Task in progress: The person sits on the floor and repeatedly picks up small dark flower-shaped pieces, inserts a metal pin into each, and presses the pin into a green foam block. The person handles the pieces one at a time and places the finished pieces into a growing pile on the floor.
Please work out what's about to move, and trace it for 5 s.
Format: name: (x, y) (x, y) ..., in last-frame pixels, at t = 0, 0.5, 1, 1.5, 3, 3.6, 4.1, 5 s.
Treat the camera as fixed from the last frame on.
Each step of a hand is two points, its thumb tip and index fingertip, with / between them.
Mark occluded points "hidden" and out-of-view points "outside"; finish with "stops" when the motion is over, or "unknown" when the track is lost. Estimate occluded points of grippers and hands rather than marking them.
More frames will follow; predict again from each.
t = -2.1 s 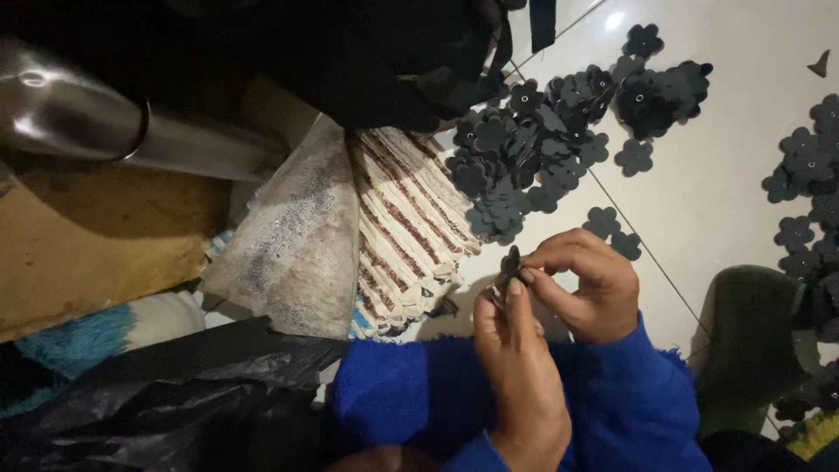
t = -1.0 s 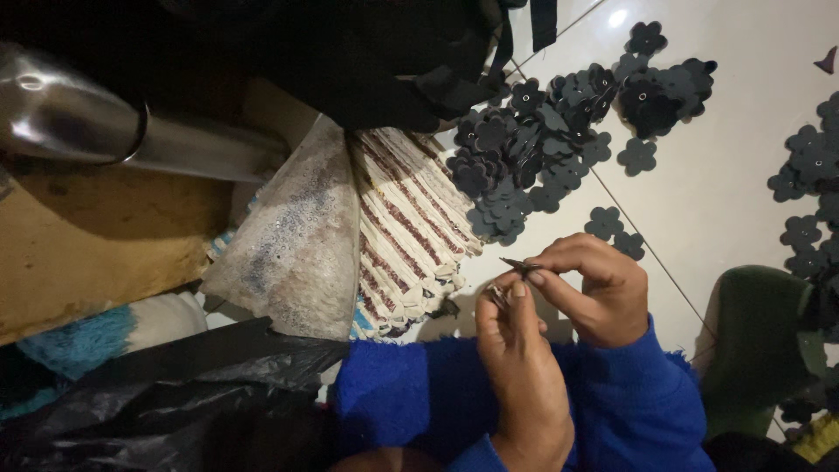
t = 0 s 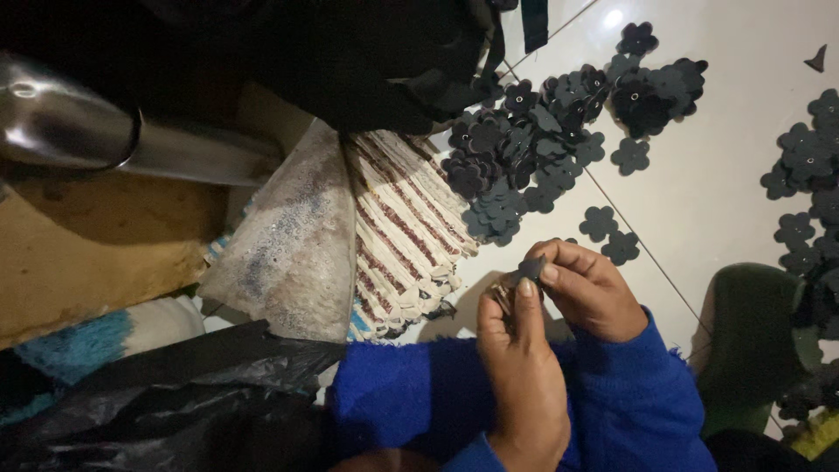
metal punch rod: (502, 299) (536, 328) (522, 319) (512, 319) (503, 317) (507, 255) (559, 188) (555, 150)
dark flower-shaped piece: (528, 271) (575, 297) (557, 284) (554, 290) (568, 285) stops
left hand: (522, 284)/(537, 282) (556, 303)/(566, 304) (542, 299)/(550, 296) (533, 304)/(541, 295) (509, 288)/(498, 260) (510, 255)/(510, 217) (574, 175)/(578, 140) (570, 143)/(563, 108)
right hand: (549, 269)/(532, 270) (570, 298)/(561, 288) (567, 293)/(557, 297) (566, 285)/(561, 292) (595, 264)/(603, 255) outside/(575, 428) (491, 351)/(511, 308) (551, 422)/(560, 369)

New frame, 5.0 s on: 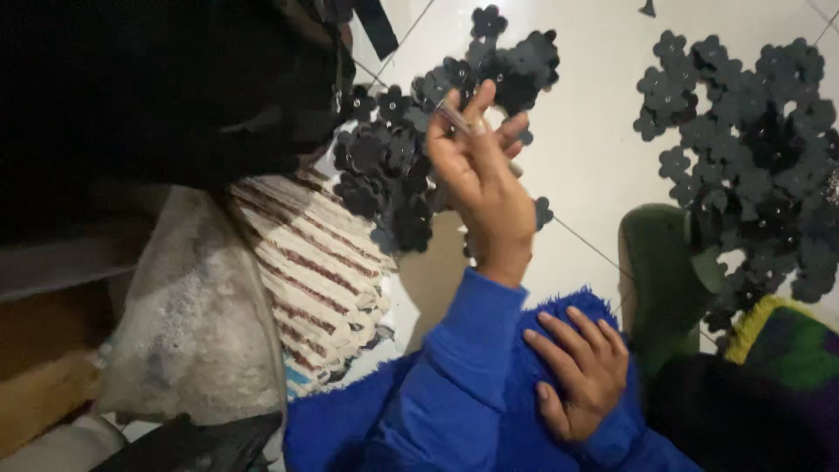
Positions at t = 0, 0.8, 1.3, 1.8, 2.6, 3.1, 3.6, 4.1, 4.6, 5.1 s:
metal punch rod: (469, 132) (456, 128) (467, 110) (480, 117) (473, 145) (471, 144) (469, 143) (468, 143) (490, 149) (519, 162)
dark flower-shaped piece: (515, 252) (515, 252) hidden hidden (567, 181) (556, 179) stops
dark flower-shaped piece: (558, 208) (558, 208) (537, 184) (523, 168) (508, 163) stops
dark flower-shaped piece: (539, 212) (539, 212) (547, 182) (554, 157) (544, 156) stops
left hand: (480, 124)/(465, 93) (472, 129)/(453, 82) (481, 132)/(471, 96) (501, 138)/(492, 104) (497, 155)/(488, 127) (495, 158)/(486, 124) (492, 156)/(484, 123) (490, 156)/(482, 120) (504, 157)/(503, 121) (522, 166)/(529, 137)
right hand: (538, 379)/(532, 329) (493, 321)/(487, 285) (461, 263)/(452, 233) (528, 185)/(529, 147) (559, 198)/(577, 164) (513, 195)/(514, 167) (512, 197)/(514, 167) (512, 198)/(514, 168) (514, 199)/(517, 167) (518, 195)/(523, 163)

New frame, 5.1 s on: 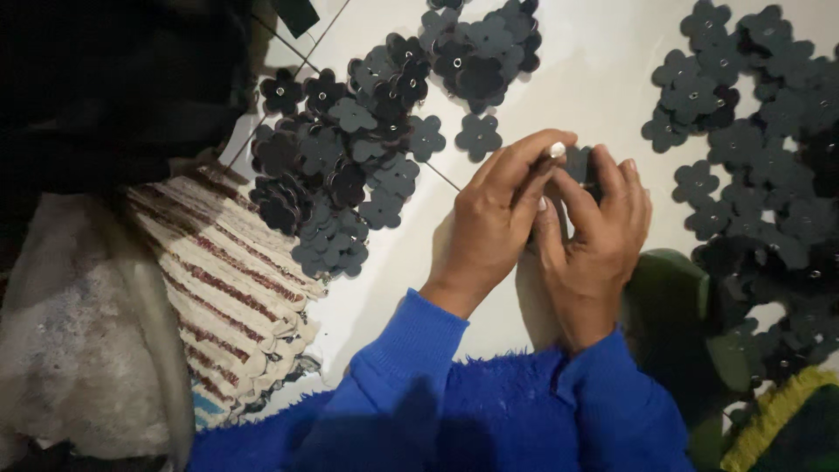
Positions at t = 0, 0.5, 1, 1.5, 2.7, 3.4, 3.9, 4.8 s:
metal punch rod: (548, 163) (565, 156) (564, 155) (564, 164) (486, 135) (537, 169) (545, 171) (567, 197)
green rubber clog: (682, 332) (682, 332) (672, 299) (829, 285) (705, 243) (681, 240) (676, 243) (673, 246)
left hand: (551, 168)/(562, 132) (564, 166)/(572, 128) (563, 166)/(566, 140) (559, 171)/(563, 148) (514, 140)/(511, 123) (554, 198)/(566, 180) (558, 202)/(573, 181) (570, 221)/(590, 202)
right hand: (546, 200)/(555, 163) (671, 357)/(760, 313) (639, 355)/(723, 294) (629, 333)/(698, 277) (656, 295)/(725, 248) (639, 293)/(731, 242) stops

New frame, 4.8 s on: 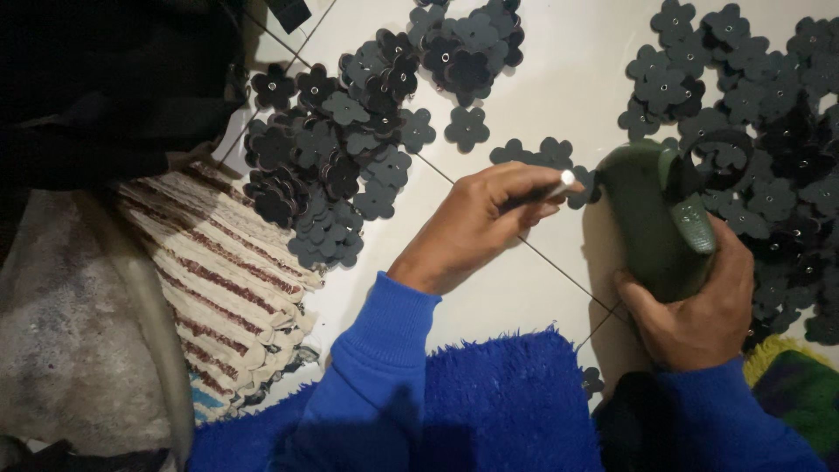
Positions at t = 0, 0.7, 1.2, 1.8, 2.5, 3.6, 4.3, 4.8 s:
metal punch rod: (553, 187) (545, 206) (556, 207) (510, 147) (545, 174) (546, 180) (552, 184) (547, 179)
green rubber clog: (658, 223) (672, 254) (696, 255) (672, 235) (624, 243) stops
left hand: (557, 210)/(575, 191) (568, 219)/(589, 203) (567, 219)/(581, 201) (537, 163)/(544, 146) (556, 200)/(571, 178) (558, 205)/(574, 181) stops
right hand: (624, 276)/(706, 227) (639, 355)/(720, 276) (624, 344)/(696, 282) (653, 301)/(722, 233) (601, 307)/(662, 231) (598, 306)/(660, 229) stops

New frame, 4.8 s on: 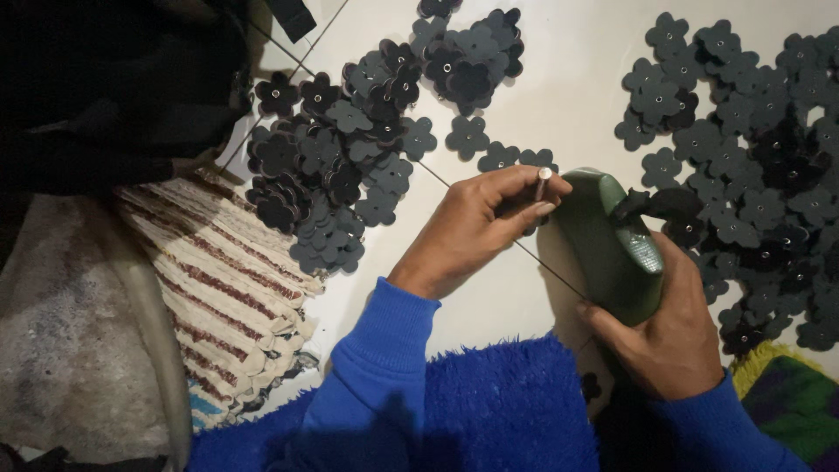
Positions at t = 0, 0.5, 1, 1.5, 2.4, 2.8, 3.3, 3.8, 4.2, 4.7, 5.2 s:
metal punch rod: (541, 186) (545, 189) (545, 189) (552, 193) (533, 181) (536, 183) (543, 191) (536, 186) (544, 193) (550, 211) (552, 218)
green rubber clog: (611, 245) (610, 244) (610, 245) (610, 244) (612, 240) (612, 240) (611, 240) (611, 241) (611, 240) (643, 239) (689, 284)
left hand: (552, 214)/(567, 191) (551, 217)/(566, 197) (553, 213)/(570, 192) (555, 213)/(571, 192) (545, 209)/(560, 191) (546, 210)/(561, 189) (550, 214)/(568, 190) (546, 212)/(563, 192) (547, 221)/(563, 200) (556, 223)/(576, 199) (560, 229)/(582, 211)
right hand: (587, 309)/(657, 236) (585, 308)/(657, 236) (585, 309)/(656, 234) (585, 310)/(654, 234) (588, 305)/(654, 229) (590, 305)/(655, 228) (589, 305)/(655, 227) (587, 304)/(652, 229) (590, 305)/(653, 230) (614, 311)/(679, 246) (640, 366)/(688, 280)

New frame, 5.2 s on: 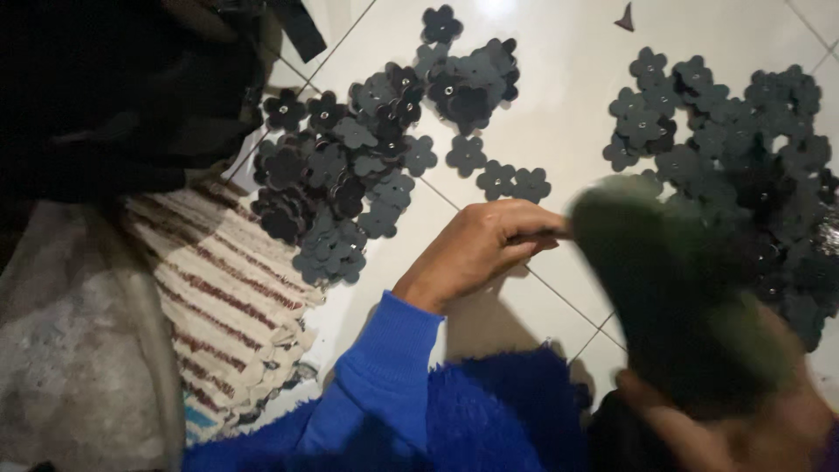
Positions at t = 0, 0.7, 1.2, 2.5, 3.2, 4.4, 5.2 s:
metal punch rod: (545, 235) (534, 223) (485, 162) (511, 176) (518, 181) (556, 191) (566, 193)
green rubber clog: (675, 299) (696, 267) (627, 235) (590, 249) (591, 249) (751, 293) (698, 254)
left hand: (553, 245)/(574, 228) (553, 235)/(567, 219) (503, 173)/(508, 154) (524, 192)/(534, 167) (530, 198)/(541, 170) (548, 204)/(566, 175) (556, 206)/(573, 179)
right hand: (630, 379)/(673, 295) (637, 341)/(676, 290) (605, 293)/(659, 234) (579, 311)/(628, 240) (580, 311)/(631, 241) (603, 351)/(668, 280) (625, 333)/(677, 267)

